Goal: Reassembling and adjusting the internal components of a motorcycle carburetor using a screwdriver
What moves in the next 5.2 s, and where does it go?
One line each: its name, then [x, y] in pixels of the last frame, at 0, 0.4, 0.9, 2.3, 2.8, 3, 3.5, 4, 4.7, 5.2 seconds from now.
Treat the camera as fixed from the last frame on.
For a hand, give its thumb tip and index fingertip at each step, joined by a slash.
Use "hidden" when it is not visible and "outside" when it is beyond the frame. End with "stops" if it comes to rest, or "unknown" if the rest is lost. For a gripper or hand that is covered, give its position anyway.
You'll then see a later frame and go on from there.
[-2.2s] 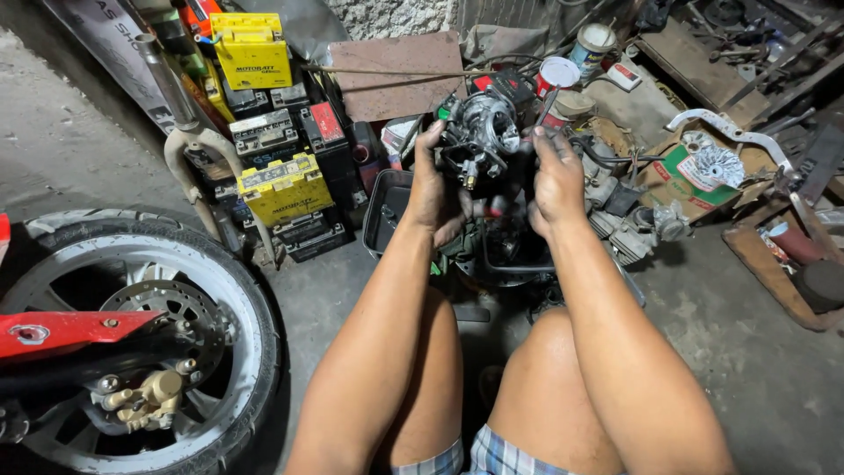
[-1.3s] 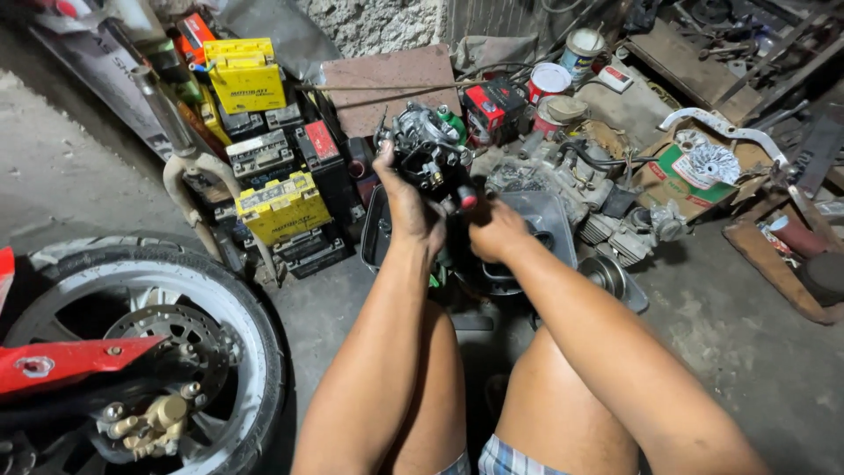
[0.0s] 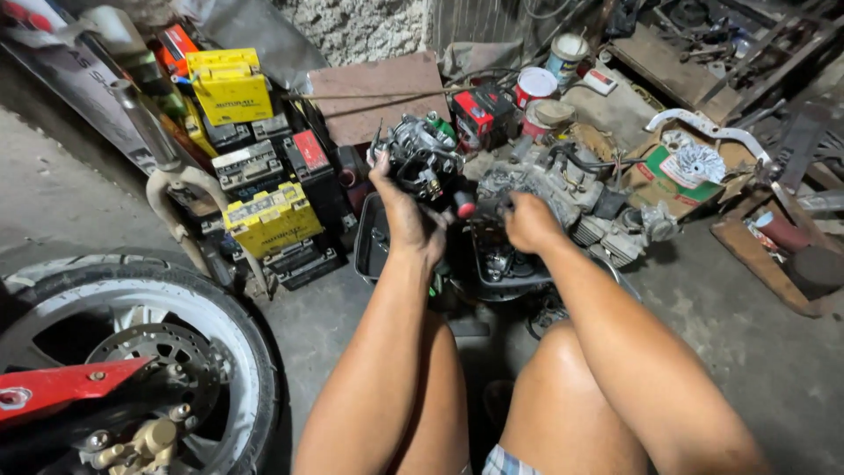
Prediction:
screwdriver with black and red handle: [446, 194] [459, 195] [462, 196] [518, 186] [517, 215] [517, 215] [517, 216] [523, 221] [510, 225] [494, 185]
left hand: [386, 151]/[429, 153] [400, 144]/[445, 146] [404, 146]/[453, 155] [393, 143]/[427, 142] [386, 148]/[417, 147] [387, 148]/[414, 147] [397, 147]/[401, 158] [412, 158]/[396, 161] [411, 157]/[384, 172] [437, 149]/[399, 162]
right hand: [507, 213]/[509, 202] [516, 217]/[517, 211] [512, 207]/[508, 197] [524, 184]/[514, 157] [524, 222]/[505, 201] [522, 222]/[504, 198] [516, 226]/[505, 201] [522, 229]/[510, 203] [513, 231]/[498, 224] [474, 183]/[478, 201]

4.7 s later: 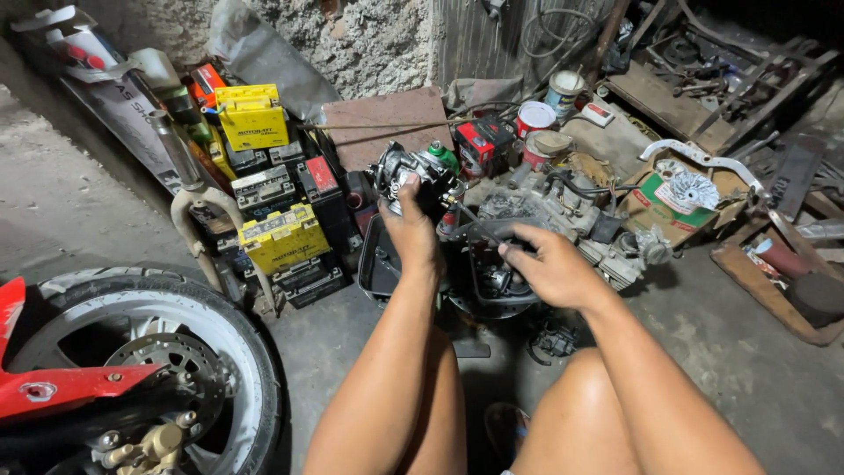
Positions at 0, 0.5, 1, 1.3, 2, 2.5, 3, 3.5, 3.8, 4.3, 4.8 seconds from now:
metal motorcycle carburetor: [413, 181] [425, 184] [427, 185] [429, 187] [405, 186] [388, 183] [394, 180] [400, 180] [399, 178] [401, 178] [405, 175]
screwdriver with black and red handle: [502, 244] [489, 208] [489, 208] [498, 211] [501, 226] [488, 217] [508, 223] [508, 235] [506, 238] [508, 244] [509, 245]
left hand: [411, 181]/[387, 195] [434, 173]/[401, 186] [432, 183]/[403, 193] [436, 182]/[406, 190] [394, 169]/[396, 189] [376, 168]/[381, 188] [386, 170]/[375, 194] [396, 168]/[375, 195] [394, 173]/[374, 193] [396, 175]/[386, 187] [403, 167]/[381, 180]
right hand: [506, 250]/[492, 243] [470, 206]/[474, 223] [468, 206]/[466, 225] [475, 207]/[475, 216] [500, 228]/[487, 213] [488, 229]/[482, 203] [510, 238]/[502, 209] [509, 249]/[500, 222] [511, 244]/[500, 221] stops

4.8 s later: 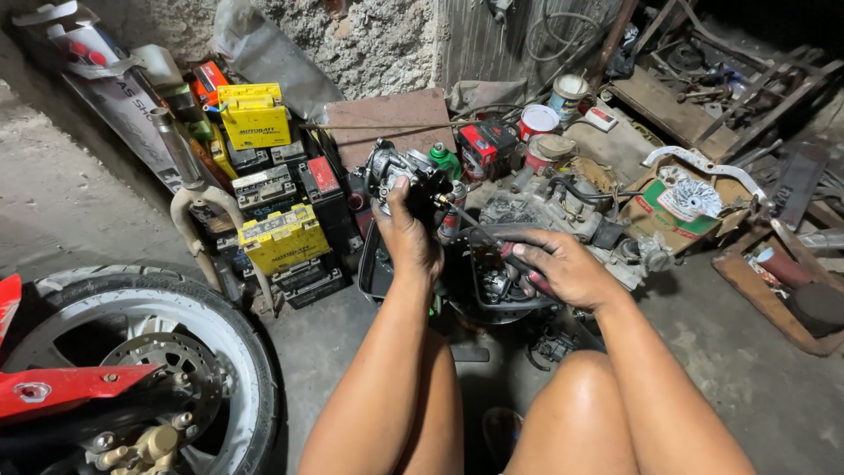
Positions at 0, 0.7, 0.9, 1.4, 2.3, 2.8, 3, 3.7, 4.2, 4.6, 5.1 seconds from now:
metal motorcycle carburetor: [406, 178] [415, 178] [418, 179] [410, 182] [391, 185] stops
screwdriver with black and red handle: [509, 251] [516, 259] [517, 258] [509, 252] [508, 220] stops
left hand: [404, 171]/[382, 183] [413, 180]/[402, 182] [419, 184]/[404, 186] [410, 183]/[396, 188] [392, 170]/[368, 190] [392, 174]/[370, 195] [391, 173]/[368, 198] [385, 175]/[371, 194] stops
right hand: [517, 247]/[496, 231] [523, 251]/[502, 240] [527, 253]/[507, 242] [515, 252]/[506, 242] [534, 224]/[542, 208] [537, 219]/[546, 203] [551, 212]/[542, 211] [549, 216]/[549, 206] [539, 219]/[546, 204] [541, 222]/[548, 206] [561, 205]/[548, 210]

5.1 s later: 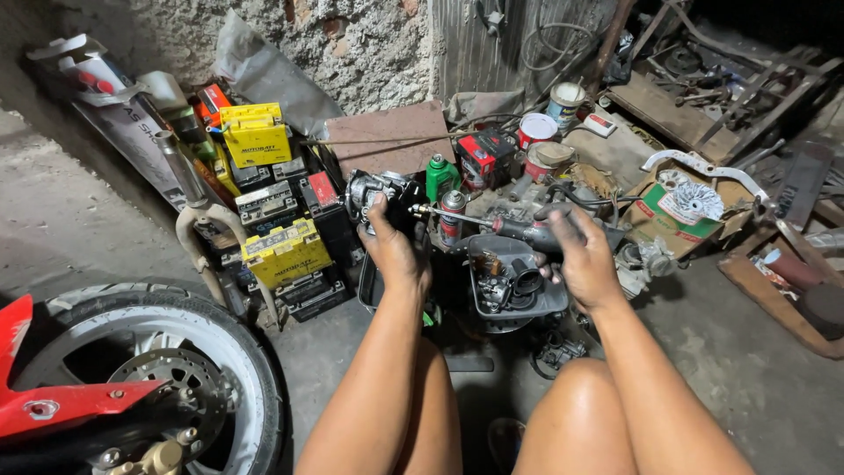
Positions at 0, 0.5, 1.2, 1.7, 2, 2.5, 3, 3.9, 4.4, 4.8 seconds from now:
right hand: [554, 213]/[542, 218] [540, 226]/[540, 217] [545, 220]/[548, 212] [541, 225]/[543, 218] [532, 228]/[541, 212] [544, 218]/[540, 217] [538, 229]/[543, 215] [538, 229]/[542, 217] [550, 216]/[542, 215] [538, 228]/[542, 216]

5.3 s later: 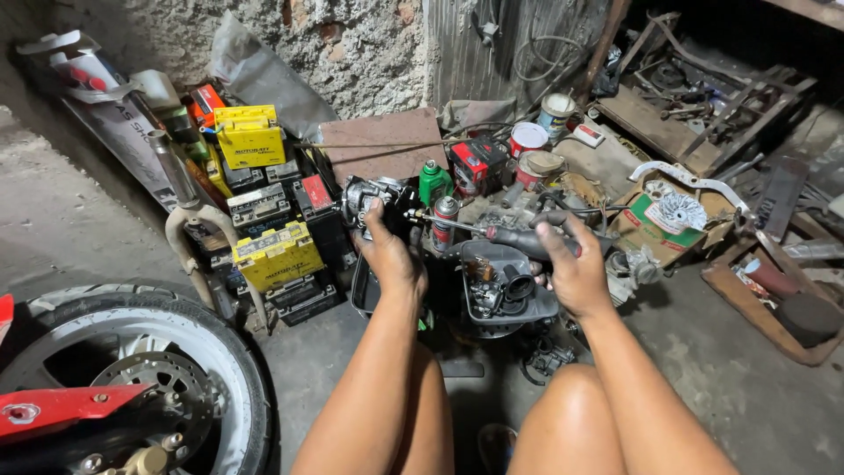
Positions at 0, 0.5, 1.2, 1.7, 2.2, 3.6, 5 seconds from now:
right hand: [537, 226]/[535, 222] [531, 228]/[528, 225] [524, 238]/[525, 231] [536, 236]/[538, 224] [531, 232]/[537, 220] [528, 237]/[537, 223] [520, 244]/[532, 221]

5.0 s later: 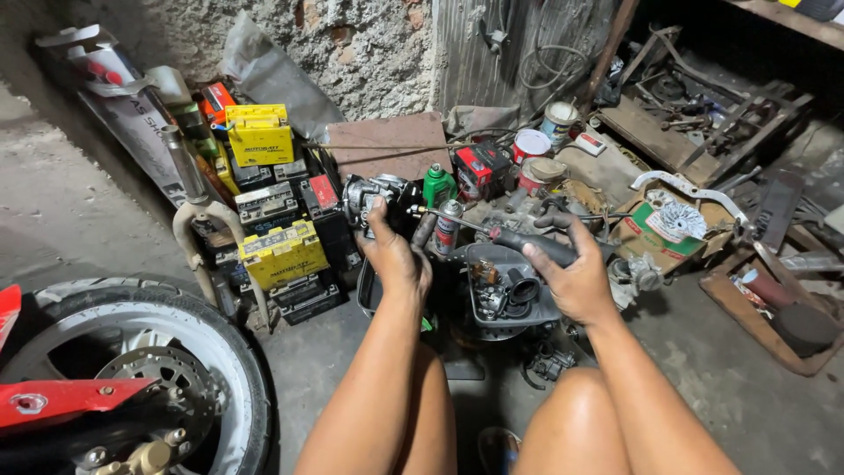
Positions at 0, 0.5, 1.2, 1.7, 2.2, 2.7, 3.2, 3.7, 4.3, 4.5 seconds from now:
left hand: [378, 191]/[368, 206] [383, 191]/[373, 206] [384, 190]/[376, 208] [391, 191]/[377, 210] [384, 189]/[369, 208] [386, 191]/[371, 209] [386, 190]/[373, 209] [387, 191]/[366, 215] [397, 190]/[374, 212] [393, 187]/[371, 208]
right hand: [529, 245]/[540, 223] [524, 250]/[540, 223] [561, 228]/[541, 228] [573, 224]/[546, 226] [547, 232]/[547, 224] [547, 229]/[551, 216] [537, 241]/[543, 224] [538, 229]/[538, 224] [547, 234]/[547, 233] [540, 234]/[540, 230]

